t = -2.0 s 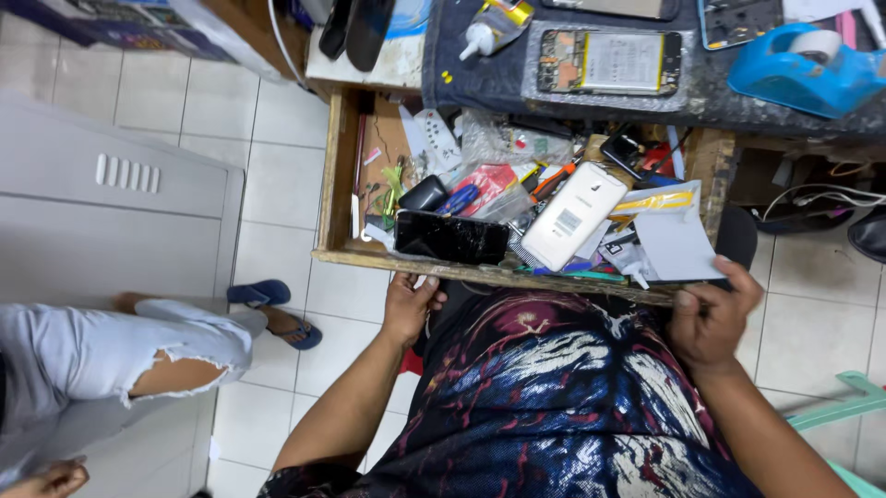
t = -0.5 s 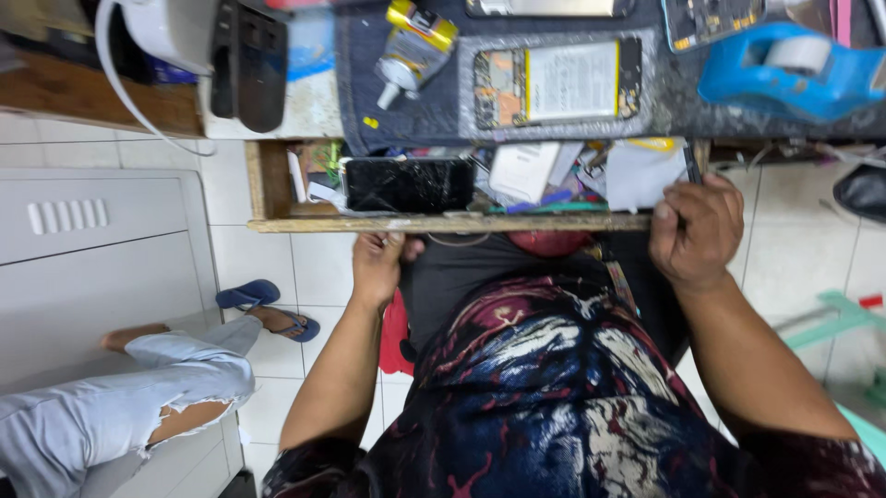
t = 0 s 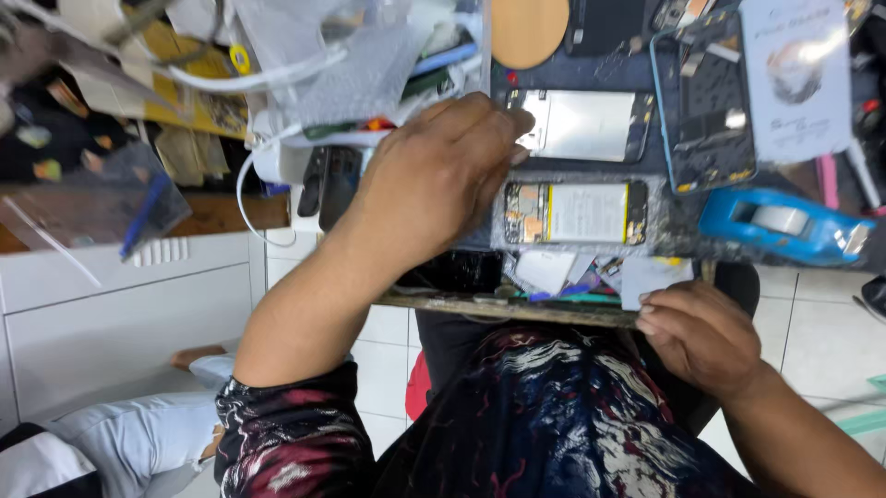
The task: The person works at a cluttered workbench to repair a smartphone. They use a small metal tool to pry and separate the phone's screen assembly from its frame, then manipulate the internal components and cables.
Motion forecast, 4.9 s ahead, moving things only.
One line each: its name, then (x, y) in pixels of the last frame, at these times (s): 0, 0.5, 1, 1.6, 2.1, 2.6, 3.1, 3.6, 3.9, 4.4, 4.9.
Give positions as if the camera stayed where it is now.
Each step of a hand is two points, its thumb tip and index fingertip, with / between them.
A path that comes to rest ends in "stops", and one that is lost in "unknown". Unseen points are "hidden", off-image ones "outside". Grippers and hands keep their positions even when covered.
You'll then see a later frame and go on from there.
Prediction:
black phone housing frame: (579, 125) (579, 125) (590, 119) (606, 112) (700, 162) (730, 172) (742, 187) (739, 190) (737, 189) (744, 186) (747, 189)
left hand: (509, 171)/(512, 142) (561, 119)/(561, 113) unknown
right hand: (643, 314)/(655, 308) (640, 264)/(646, 259) (669, 242)/(671, 238) (648, 224)/(652, 219) (622, 228)/(631, 219) (631, 243)/(643, 240) (633, 246)/(648, 258) (633, 244)/(639, 252) (632, 244)/(638, 256) (635, 252)/(640, 259) (638, 251)/(645, 263)

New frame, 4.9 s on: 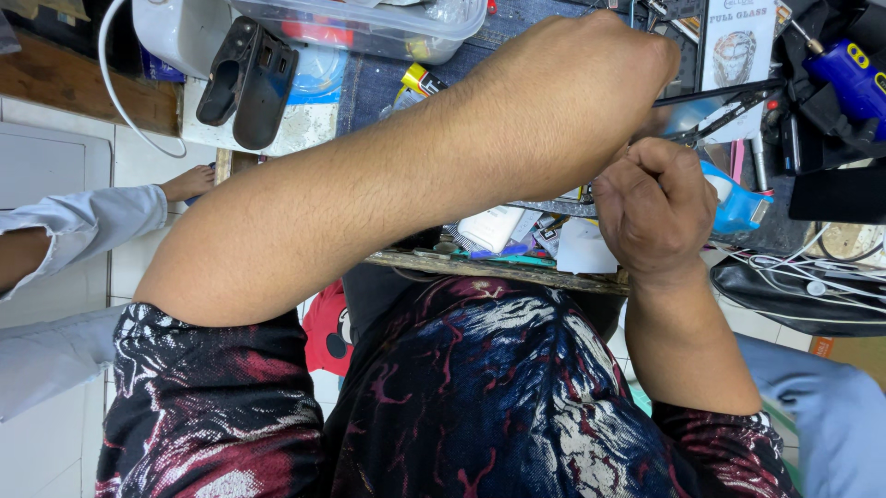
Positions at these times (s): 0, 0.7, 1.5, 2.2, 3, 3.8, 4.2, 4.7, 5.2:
black phone housing frame: (689, 118) (692, 113) (698, 116) (681, 130) (645, 126) (613, 145) (614, 150) stops
left hand: (662, 119)/(629, 94) (645, 115)/(630, 89) (653, 118)/(636, 86) (609, 122)/(620, 87) (549, 135)/(539, 73) (558, 133)/(551, 111) (558, 135)/(551, 117) (555, 139)/(552, 111) (559, 141)/(554, 107)
right hand: (602, 163)/(613, 169) (615, 161)/(618, 168) (608, 163)/(619, 169) (715, 171)/(758, 147) (668, 167)/(696, 166) (632, 180)/(669, 181) (632, 184)/(668, 183) (629, 185)/(659, 188) (629, 186)/(658, 186)

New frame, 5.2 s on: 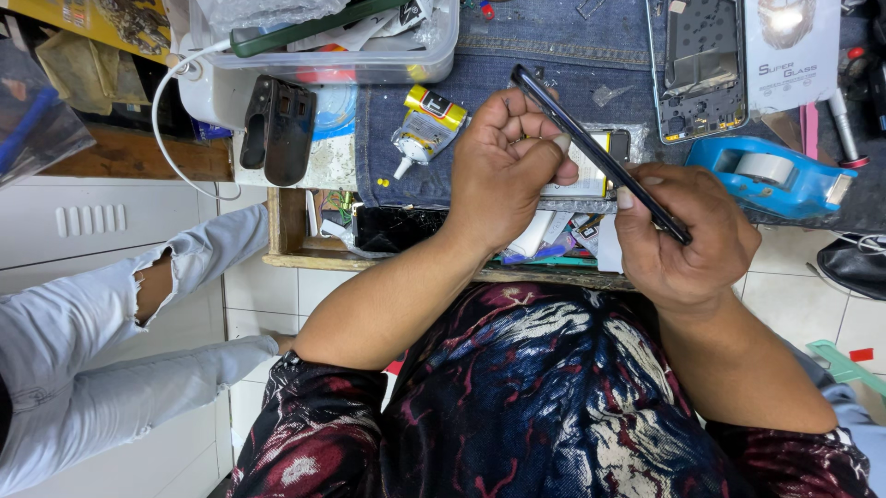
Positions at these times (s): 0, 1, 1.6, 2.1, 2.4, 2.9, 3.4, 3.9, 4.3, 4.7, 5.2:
black phone housing frame: (601, 154) (665, 87) (753, 62) (751, 63) (750, 66) (707, 70) (667, 88) (653, 106) (655, 98) (651, 98) (646, 99)
left hand: (559, 142)/(549, 108) (560, 134)/(556, 99) (616, 106)/(635, 88) (627, 83)/(638, 56) (620, 82)/(626, 67) (568, 109)/(560, 92) (598, 119)/(596, 116) (594, 119)/(588, 124) (584, 120)/(578, 103) (556, 102)/(569, 96) (580, 118)/(579, 106)
right hand: (623, 184)/(653, 183) (690, 153)/(723, 145) (751, 119)/(787, 105) (752, 122)/(791, 99) (748, 123)/(791, 100) (737, 144)/(781, 137) (699, 158)/(749, 144) (679, 170)/(739, 149) (681, 169)/(732, 156) (677, 165)/(726, 152) (672, 164)/(719, 154)

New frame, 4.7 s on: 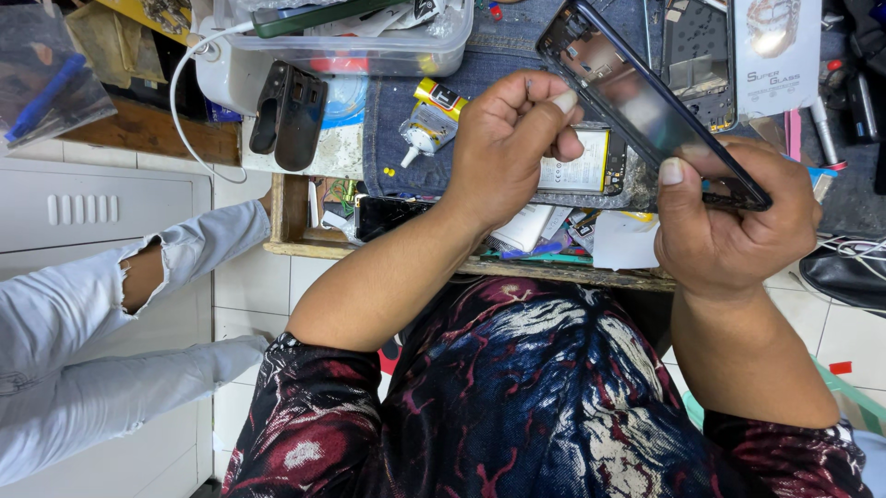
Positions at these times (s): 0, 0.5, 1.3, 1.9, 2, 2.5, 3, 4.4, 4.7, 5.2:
black phone housing frame: (651, 105) (646, 105) (657, 96) (640, 109) (641, 107) (638, 105) (636, 107) (647, 91) (667, 65) (682, 49)
left hand: (562, 104)/(575, 100) (584, 122)/(583, 110) (587, 128)/(584, 116) (579, 124)/(580, 116) (563, 111)/(575, 112) (569, 121)/(579, 117) (555, 105)/(568, 105) (527, 69)/(585, 64) (522, 71)/(563, 74) (536, 78)/(560, 88)
right hand: (673, 168)/(719, 157) (669, 167)/(713, 158) (684, 160)/(717, 151) (668, 166)/(710, 156) (668, 165)/(710, 155) (666, 166)/(704, 150) (660, 158)/(698, 150) (678, 141)/(710, 134) (697, 139)/(730, 121) (595, 142)/(581, 126)

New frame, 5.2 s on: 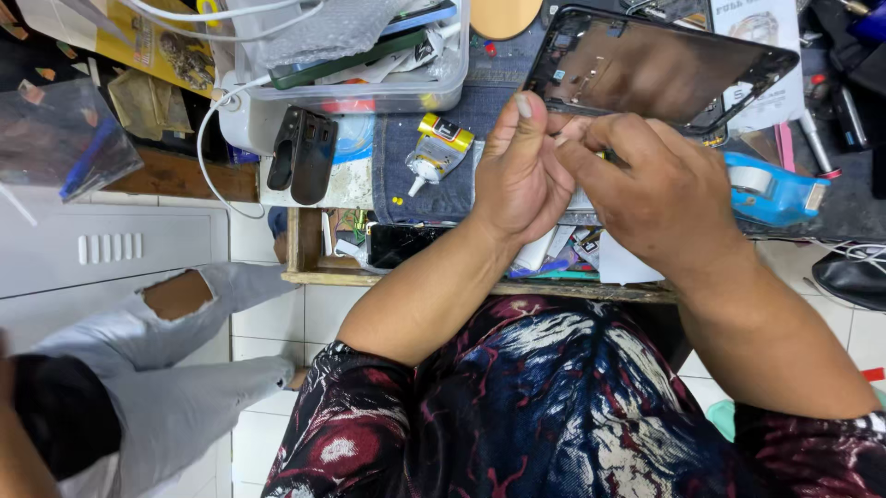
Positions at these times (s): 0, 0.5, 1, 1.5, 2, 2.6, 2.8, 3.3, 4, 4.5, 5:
black phone housing frame: (656, 72) (656, 78) (676, 87) (672, 76) (672, 85) (672, 80) (673, 84) (676, 92) (671, 88) (665, 93) (652, 96)
left hand: (526, 105)/(549, 113) (530, 107)/(556, 116) (558, 125)/(595, 92) (550, 123)/(592, 88) (555, 124)/(593, 94) (559, 129)/(593, 94) (561, 126)/(594, 97) (560, 135)/(595, 100) (560, 134)/(595, 106) (561, 128)/(596, 104) (550, 121)/(582, 115)
right hand: (583, 159)/(568, 146) (597, 150)/(605, 139) (618, 124)/(633, 124) (613, 131)/(630, 119) (610, 135)/(622, 129) (606, 136)/(612, 118) (605, 135)/(610, 123) (605, 140)/(610, 129) (602, 140)/(611, 141) (601, 140)/(600, 137) (729, 135)/(785, 89)

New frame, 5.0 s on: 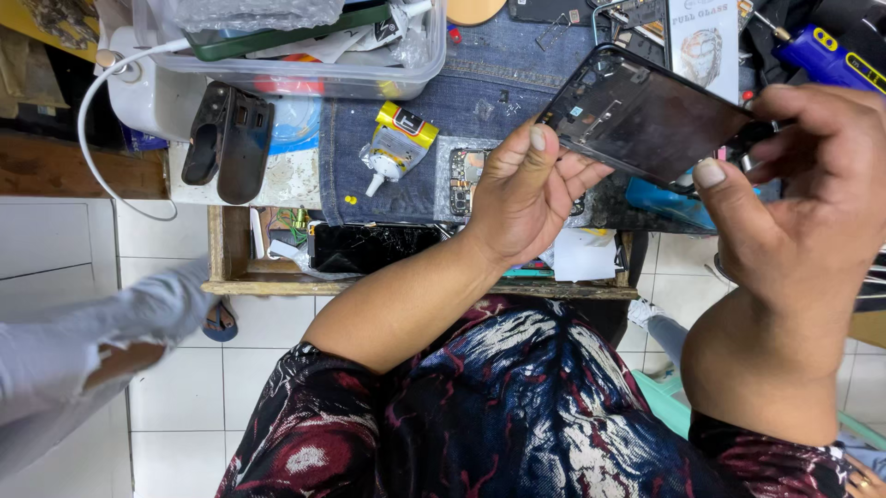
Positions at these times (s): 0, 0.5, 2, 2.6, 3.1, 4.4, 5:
black phone housing frame: (648, 119) (633, 132) (622, 142) (601, 155) (586, 159) (572, 163) (590, 148)
left hand: (538, 133)/(571, 130) (529, 121)/(564, 121) (546, 158)/(554, 142) (547, 158)/(556, 153) (542, 155)/(551, 156) (535, 149)/(546, 142) (540, 152)/(549, 140)
right hand: (720, 167)/(779, 129) (680, 157)/(698, 148) (667, 182)/(686, 176) (639, 185)/(652, 185) (624, 186)/(640, 185) (599, 194)/(617, 189) (628, 185)/(644, 180)

